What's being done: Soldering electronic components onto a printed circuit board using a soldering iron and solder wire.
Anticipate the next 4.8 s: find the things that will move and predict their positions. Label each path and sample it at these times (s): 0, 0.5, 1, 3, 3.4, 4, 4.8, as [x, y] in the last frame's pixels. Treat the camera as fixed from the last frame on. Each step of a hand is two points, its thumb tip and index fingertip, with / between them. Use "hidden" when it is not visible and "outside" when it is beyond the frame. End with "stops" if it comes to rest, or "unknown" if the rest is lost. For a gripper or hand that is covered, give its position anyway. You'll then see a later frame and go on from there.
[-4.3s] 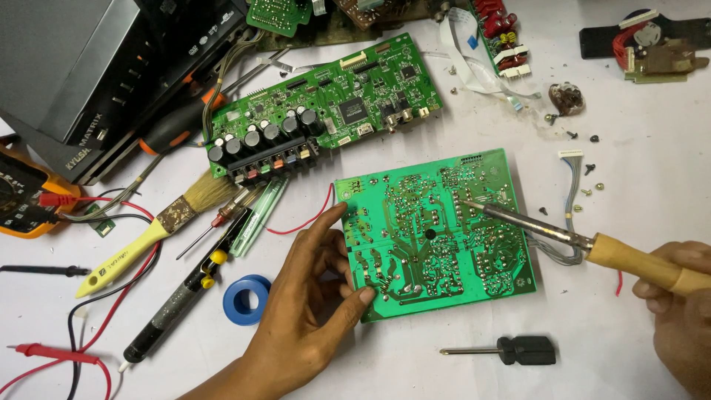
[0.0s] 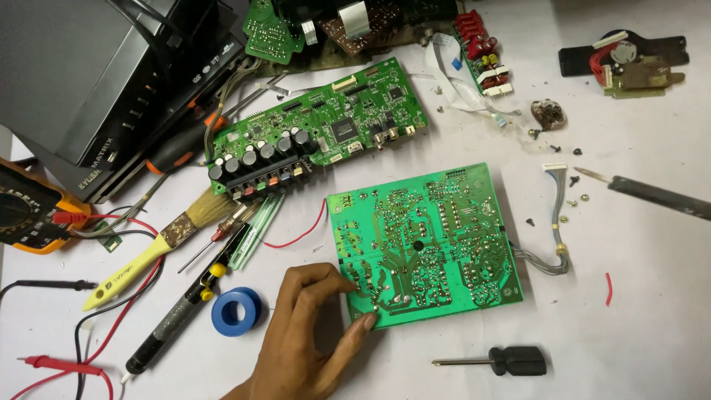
soldering iron with yellow wooden handle: hidden hidden [639, 268] [657, 293] [645, 299] [635, 309] [636, 311]
left hand: [369, 320]/[348, 282] [375, 324]/[351, 274] [381, 339]/[350, 275] [386, 335]/[347, 264] [380, 319]/[340, 246] [373, 322]/[353, 273] [372, 320]/[349, 268]

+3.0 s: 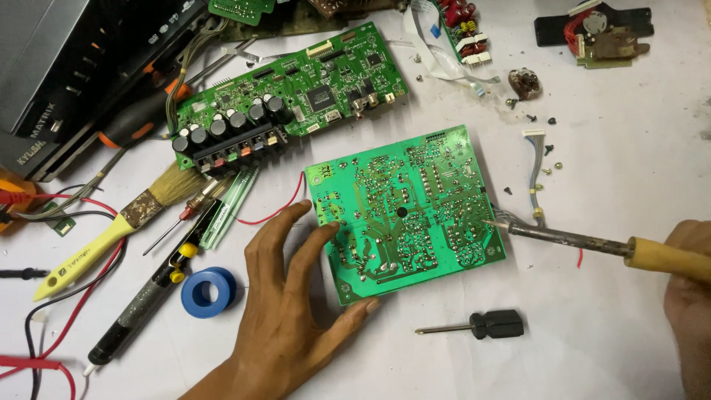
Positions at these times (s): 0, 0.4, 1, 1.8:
soldering iron with yellow wooden handle: [627, 251] [615, 258] [605, 270] [606, 271]
square green circuit board: [404, 212] [407, 198] stops
left hand: [375, 300]/[333, 228] [369, 283]/[325, 209] [361, 288]/[339, 239] [360, 286]/[334, 232]
right hand: [681, 258]/[681, 269] [694, 281]/[680, 264] [685, 293]/[675, 275] [673, 279]/[668, 280]

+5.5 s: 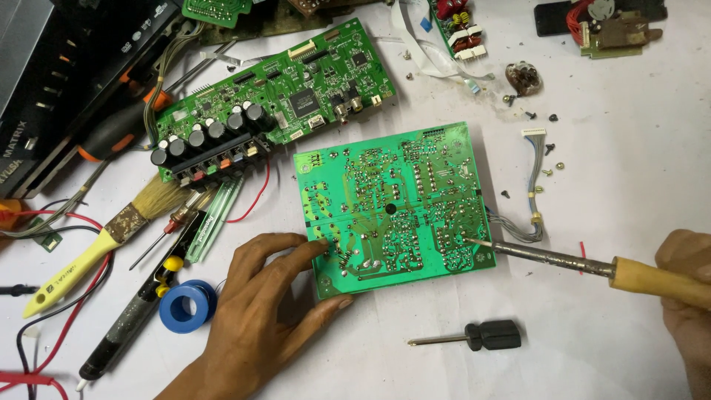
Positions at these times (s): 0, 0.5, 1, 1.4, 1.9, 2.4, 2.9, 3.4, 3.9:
soldering iron with yellow wooden handle: [611, 271] [608, 272] [609, 274] [615, 274] [614, 273] [612, 273] [611, 272] [611, 269] [621, 260]
right hand: outside/[701, 268] [691, 291]/[690, 276] [708, 295]/[687, 281] outside/[700, 292] unknown

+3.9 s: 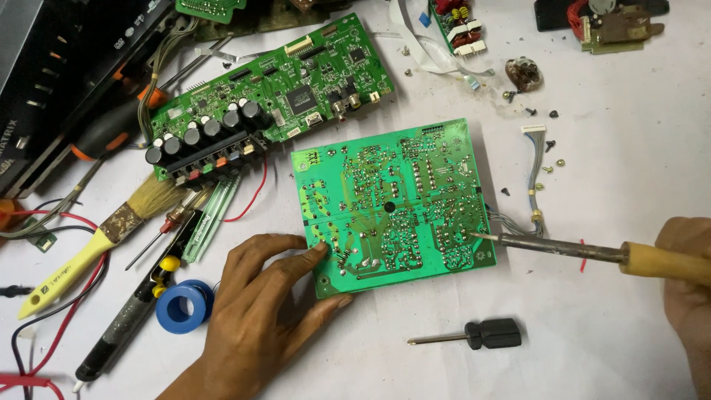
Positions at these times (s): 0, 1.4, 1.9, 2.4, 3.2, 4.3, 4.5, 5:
soldering iron with yellow wooden handle: [622, 257] [618, 261] [613, 260] [617, 260] [615, 258] [636, 208] [631, 204] [641, 204]
left hand: [347, 295]/[317, 249] [348, 296]/[318, 251] [349, 294]/[318, 250] [349, 294]/[318, 250] [349, 295]/[319, 251] [349, 296]/[319, 252] [349, 299]/[319, 252] [351, 308]/[326, 262]
right hand: [687, 259]/[692, 277] outside/[690, 267] [708, 276]/[687, 262] [698, 272]/[690, 270] [706, 283]/[697, 261] [696, 241]/[690, 237] outside/[700, 211] [706, 229]/[687, 241]

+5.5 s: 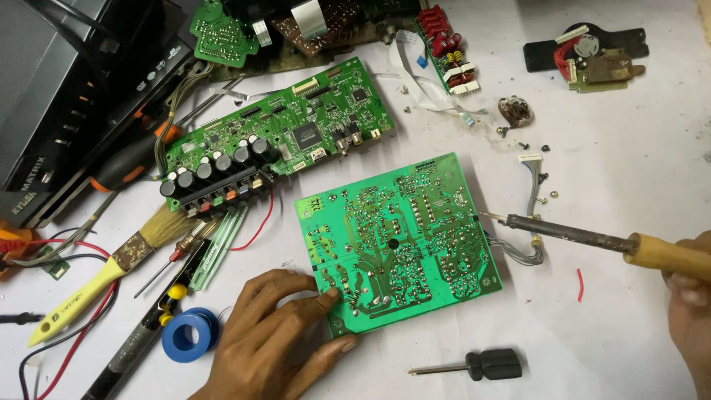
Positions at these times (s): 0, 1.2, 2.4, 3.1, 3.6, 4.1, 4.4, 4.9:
soldering iron with yellow wooden handle: [629, 247] [618, 229] [611, 273] [593, 272] [583, 271] [577, 273] [577, 274] [589, 268]
right hand: [684, 279]/[683, 271] outside/[670, 255] [658, 298]/[664, 301] unknown

